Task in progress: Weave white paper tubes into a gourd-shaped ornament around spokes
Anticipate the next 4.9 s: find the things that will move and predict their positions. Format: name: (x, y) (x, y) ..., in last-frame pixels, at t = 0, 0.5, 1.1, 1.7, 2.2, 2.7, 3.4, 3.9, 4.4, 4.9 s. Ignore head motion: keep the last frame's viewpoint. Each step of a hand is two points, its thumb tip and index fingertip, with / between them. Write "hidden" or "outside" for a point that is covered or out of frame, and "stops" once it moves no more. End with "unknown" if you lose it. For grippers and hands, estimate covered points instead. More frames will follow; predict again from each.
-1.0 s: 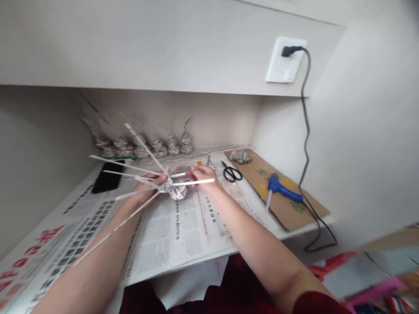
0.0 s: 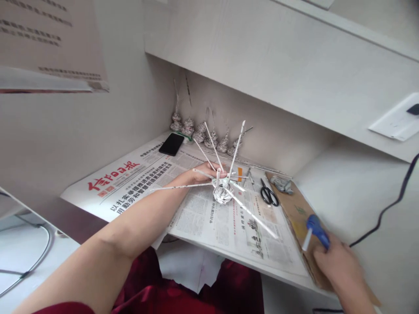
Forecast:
woven paper gourd with spokes: (222, 192) (220, 202) (219, 202) (218, 203) (219, 203) (219, 203) (217, 190) (213, 178) (211, 181) (213, 185)
blue hot glue gun: (299, 223) (281, 211) (272, 210) (266, 212) (267, 214) (267, 214) (288, 209) (300, 218) (311, 225) (311, 225)
left hand: (228, 177)/(226, 177) (229, 187)/(229, 187) (229, 188)/(228, 188) (228, 189)/(229, 189) (228, 190)/(229, 190) (229, 191)/(229, 190) (224, 175)/(223, 174) (217, 163)/(214, 163) (215, 166)/(213, 167) (217, 170)/(214, 171)

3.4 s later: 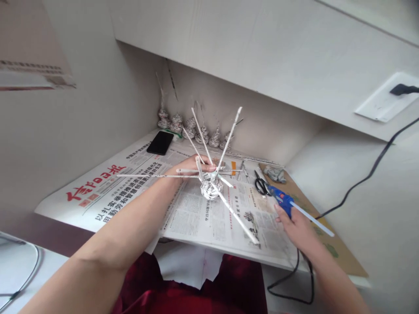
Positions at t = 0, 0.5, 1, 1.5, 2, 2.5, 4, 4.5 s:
woven paper gourd with spokes: (209, 187) (205, 175) (203, 178) (205, 182) (206, 182) (205, 182) (199, 178) (197, 175)
blue hot glue gun: (282, 199) (293, 203) (301, 206) stops
left hand: (216, 170)/(215, 170) (208, 159)/(205, 159) (206, 162)/(205, 163) (208, 166)/(206, 168) (208, 166)/(206, 169) (210, 166)/(207, 167) (204, 162)/(203, 164) (203, 158)/(201, 159)

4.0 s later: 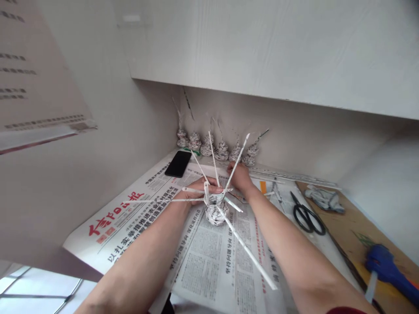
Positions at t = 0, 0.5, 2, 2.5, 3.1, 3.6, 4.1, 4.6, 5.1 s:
woven paper gourd with spokes: (216, 210) (214, 206) (216, 203) (216, 203) (217, 195) stops
long white paper tube: (288, 178) (293, 182) (293, 191) (292, 190) (284, 183) (254, 172) (291, 180) (283, 180) (275, 168)
left hand: (222, 191)/(221, 191) (221, 186)/(219, 185) (223, 184)/(220, 184) (224, 186)/(219, 186) (219, 178)/(217, 178) (225, 180)/(219, 181) (227, 180)/(219, 182) (228, 181)/(219, 182) (222, 178)/(218, 179)
right hand: (229, 171)/(228, 170) (241, 168)/(238, 168) (242, 182)/(240, 183) (238, 182)/(235, 186) (232, 179)/(232, 183) (224, 178)/(227, 180) (225, 177)/(226, 180) (228, 176)/(229, 179) (243, 177)/(244, 179)

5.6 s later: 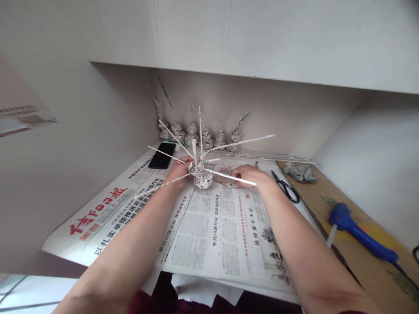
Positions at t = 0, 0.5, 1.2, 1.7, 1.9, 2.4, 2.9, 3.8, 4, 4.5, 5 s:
woven paper gourd with spokes: (202, 176) (204, 182) (205, 181) (208, 180) (208, 179) (208, 179) (208, 181) stops
long white paper tube: (241, 142) (260, 143) (261, 127) (267, 137) (264, 134) (263, 139) (250, 148) hidden hidden hidden (245, 150)
short white paper tube: hidden (219, 166) (216, 158) (219, 157) (219, 159) (220, 159) (227, 156) (225, 157) (222, 159) (220, 161) (235, 164)
left hand: (202, 160)/(198, 163) (205, 163)/(202, 165) (200, 160)/(199, 161) (203, 163)/(201, 163) (203, 162)/(201, 162) (204, 162)/(201, 162) (208, 164)/(205, 161) (210, 166)/(210, 165) (211, 166)/(210, 164) (209, 166)/(207, 167) (208, 163)/(207, 167)
right hand: (237, 187)/(236, 183) (229, 165)/(228, 167) (213, 166)/(213, 162) (209, 161)/(207, 160) (210, 161)/(208, 163) (214, 160)/(212, 162) (217, 159)/(219, 162) (215, 160)/(217, 163) (214, 161)/(215, 165) (212, 164)/(213, 167) (232, 139)/(224, 144)

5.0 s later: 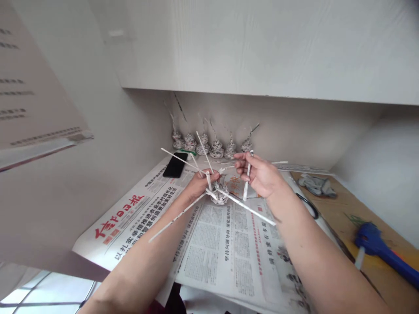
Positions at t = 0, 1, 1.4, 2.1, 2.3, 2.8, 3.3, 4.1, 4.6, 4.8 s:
woven paper gourd with spokes: (219, 194) (221, 195) (217, 189) (216, 185) (216, 186) (217, 194) (215, 189) stops
long white paper tube: (257, 163) (253, 165) (243, 153) (231, 142) (232, 147) (242, 161) (229, 153) (228, 152) (237, 159) (239, 157)
short white paper tube: (247, 177) (246, 175) (226, 173) (225, 164) (221, 165) (217, 178) (229, 165) (229, 174) stops
left hand: (220, 175)/(219, 178) (224, 176)/(219, 179) (219, 170)/(216, 171) (207, 163)/(205, 170) (209, 165)/(207, 171) (217, 172)/(217, 175) (211, 166)/(208, 172) (217, 170)/(213, 171) (221, 173)/(219, 173) (221, 172)/(219, 173)
right hand: (244, 152)/(236, 157) (247, 156)/(244, 151) (227, 173)/(224, 157) (232, 165)/(231, 162) (225, 168)/(224, 162) (213, 182)/(207, 178) (235, 167)/(238, 167) (235, 176)/(236, 179) (224, 174)/(223, 172) (223, 174)/(220, 171)

